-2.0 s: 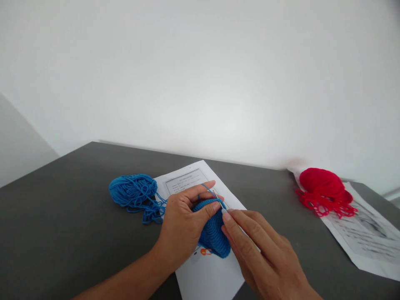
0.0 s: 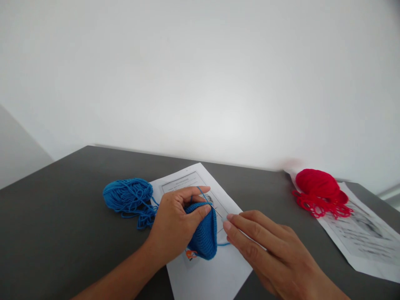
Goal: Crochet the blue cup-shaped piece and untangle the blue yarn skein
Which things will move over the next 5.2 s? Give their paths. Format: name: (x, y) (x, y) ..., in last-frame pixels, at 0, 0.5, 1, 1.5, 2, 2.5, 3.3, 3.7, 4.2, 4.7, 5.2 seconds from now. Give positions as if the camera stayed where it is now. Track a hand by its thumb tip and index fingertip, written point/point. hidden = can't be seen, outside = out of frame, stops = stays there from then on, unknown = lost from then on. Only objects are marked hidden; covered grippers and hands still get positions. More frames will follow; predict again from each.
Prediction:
blue crocheted cup-shaped piece: (204, 232) (202, 235) (203, 246) (204, 263) (202, 271) (201, 273) (205, 248) (207, 250) (212, 252) (211, 237) (205, 227)
grey-handled crochet hook: (246, 240) (254, 241) (278, 239) (279, 238) (277, 236) (265, 233) (249, 216) (257, 235) (247, 221) (252, 229) (234, 256)
left hand: (211, 205)/(211, 191) (210, 210)/(213, 212) (218, 225)/(222, 221) (231, 245)/(231, 232) (231, 259)/(236, 238) (233, 256)/(236, 238) (223, 219)/(222, 211) (221, 221)/(225, 209) (232, 227)/(231, 217) (215, 212)/(219, 213) (221, 205)/(217, 192)
right hand: (245, 243)/(224, 229) (248, 239)/(231, 231) (251, 238)/(240, 231) (266, 237)/(257, 234) (270, 232)/(259, 232) (263, 223)/(255, 228) (248, 204)/(237, 210) (237, 229)/(231, 223) (248, 207)/(236, 211) (242, 212)/(231, 213) (223, 243)/(214, 228)

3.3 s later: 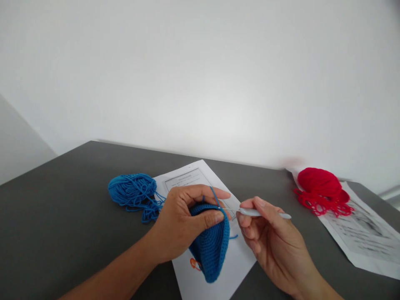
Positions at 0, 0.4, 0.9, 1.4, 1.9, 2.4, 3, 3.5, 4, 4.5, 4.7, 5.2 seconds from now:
blue crocheted cup-shaped piece: (210, 242) (212, 244) (217, 246) (215, 232) (211, 222) (208, 233) (204, 238) (197, 237) (196, 237) (198, 241) (202, 240) (216, 234)
grey-handled crochet hook: (254, 212) (262, 231) (252, 218) (257, 225) (239, 250) (260, 246) (275, 228) (279, 237) (278, 238) (278, 227) (267, 216) (251, 211)
left hand: (228, 215)/(227, 207) (226, 217)/(229, 205) (237, 223)/(236, 213) (219, 208)/(223, 210) (226, 201)/(222, 189) (226, 208)/(225, 189) (230, 211)/(228, 196) (224, 216)/(225, 208) (225, 218)/(221, 215) (227, 223)/(224, 220) (228, 218)/(226, 216) (232, 208)/(227, 210)
right hand: (254, 201)/(242, 207) (242, 225)/(237, 219) (254, 204)/(241, 208) (247, 209)/(235, 209) (228, 238)/(220, 223) (241, 245)/(233, 219) (261, 231)/(251, 215) (256, 239)/(246, 224) (254, 238)/(244, 226) (270, 229)/(257, 220) (265, 205)/(254, 213) (246, 205)/(237, 201)

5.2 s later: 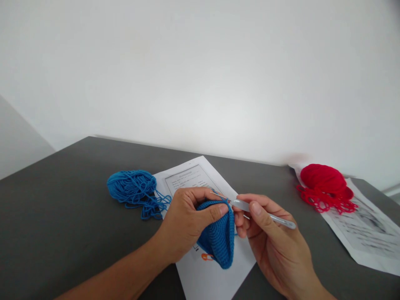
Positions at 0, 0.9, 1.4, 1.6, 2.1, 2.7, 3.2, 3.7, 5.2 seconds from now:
blue crocheted cup-shaped piece: (218, 233) (221, 244) (219, 243) (219, 241) (221, 235) (220, 228) (217, 219) (217, 220) (217, 233)
grey-handled crochet hook: (256, 210) (262, 215) (276, 224) (279, 226) (278, 232) (276, 238) (252, 244) (264, 243) (264, 224)
left hand: (235, 207)/(229, 208) (233, 213)/(231, 193) (227, 213)/(228, 195) (226, 211)/(227, 195) (221, 206)/(224, 191) (216, 203)/(222, 189) (213, 201)/(218, 187) (214, 199)/(217, 187) (230, 208)/(225, 187)
right hand: (250, 204)/(240, 200) (255, 213)/(247, 207) (257, 220)/(250, 215) (257, 221)/(250, 217) (254, 225)/(244, 218) (252, 229)/(241, 218) (239, 238)/(227, 220) (246, 226)/(241, 218) (251, 221)/(247, 211)

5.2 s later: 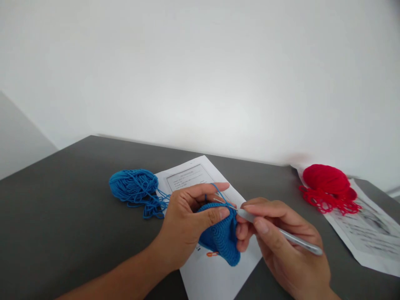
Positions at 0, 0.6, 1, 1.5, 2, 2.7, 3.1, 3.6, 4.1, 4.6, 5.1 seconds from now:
blue crocheted cup-shaped piece: (221, 234) (215, 231) (215, 235) (216, 229) (213, 222) (209, 225) (209, 230) (216, 233) (217, 238) (214, 235) (210, 242)
grey-handled crochet hook: (268, 226) (242, 245) (261, 246) (244, 249) (243, 239) (279, 251) (289, 235) (260, 218) (260, 219) (250, 253) (260, 260)
left hand: (233, 208)/(228, 187) (235, 200)/(224, 184) (236, 205)/(229, 186) (237, 199)/(227, 181) (223, 199)/(221, 182) (219, 209)/(227, 215) (224, 216)/(231, 214) (227, 208)/(230, 198) (227, 205)/(228, 207) (230, 201)/(225, 182) (236, 213)/(232, 191)
right hand: (255, 222)/(251, 212) (243, 242)/(223, 227) (246, 233)/(236, 225) (242, 238)/(226, 220) (247, 243)/(226, 225) (258, 234)/(243, 232) (261, 227)/(256, 223) (248, 207)/(242, 206) (248, 208)/(242, 208) (234, 234)/(227, 223) (245, 243)/(232, 237)

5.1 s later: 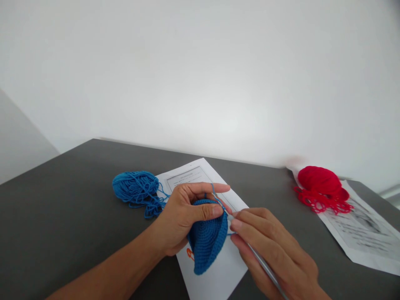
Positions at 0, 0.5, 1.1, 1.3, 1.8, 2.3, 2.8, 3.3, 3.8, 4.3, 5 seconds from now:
blue crocheted cup-shaped piece: (208, 234) (202, 225) (197, 226) (196, 227) (196, 230) (194, 234) (203, 232) (215, 232) (220, 236) stops
grey-handled crochet hook: (252, 248) (270, 229) (268, 235) (269, 237) (277, 231) (279, 239) (264, 211) (253, 210) (255, 208) (255, 210) (271, 217)
left hand: (230, 207)/(228, 189) (228, 204)/(226, 188) (221, 209)/(221, 200) (220, 212)/(218, 213) (220, 217)/(219, 216) (219, 224)/(224, 218) (228, 216)/(228, 209) (231, 208)/(230, 202) (232, 209)/(228, 208) (231, 210)/(230, 194) (225, 209)/(226, 195)
right hand: (239, 235)/(227, 228) (250, 225)/(241, 213) (256, 233)/(241, 221) (255, 236)/(238, 223) (255, 227)/(246, 219) (256, 236)/(244, 229) (264, 201)/(255, 209) (245, 204)/(239, 202) (251, 201)/(243, 197) (247, 205)/(240, 197) (254, 212)/(247, 206)

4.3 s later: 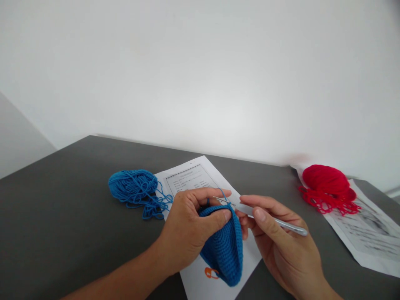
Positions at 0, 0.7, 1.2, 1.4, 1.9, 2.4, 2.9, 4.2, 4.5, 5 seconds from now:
blue crocheted cup-shaped piece: (224, 245) (221, 243) (222, 239) (223, 237) (222, 229) (224, 235) (219, 240) (213, 233) (211, 228) (206, 229)
grey-handled crochet hook: (262, 216) (281, 225) (279, 231) (279, 230) (270, 235) (262, 240) (258, 246) (244, 248) (248, 248) (266, 253)
left hand: (235, 214)/(233, 196) (228, 212)/(229, 197) (224, 207)/(227, 196) (222, 207)/(227, 193) (216, 200)/(223, 191) (219, 207)/(227, 199) (229, 207)/(221, 182) (223, 202)/(219, 179) (220, 199)/(219, 176) (216, 206)/(228, 187)
right hand: (253, 210)/(245, 200) (261, 218)/(253, 211) (256, 220)/(248, 216) (255, 218)/(247, 215) (248, 222)/(239, 214) (242, 225)/(234, 216) (244, 228)/(231, 220) (247, 244)/(222, 224) (252, 259)/(225, 231) (269, 263)/(235, 238)

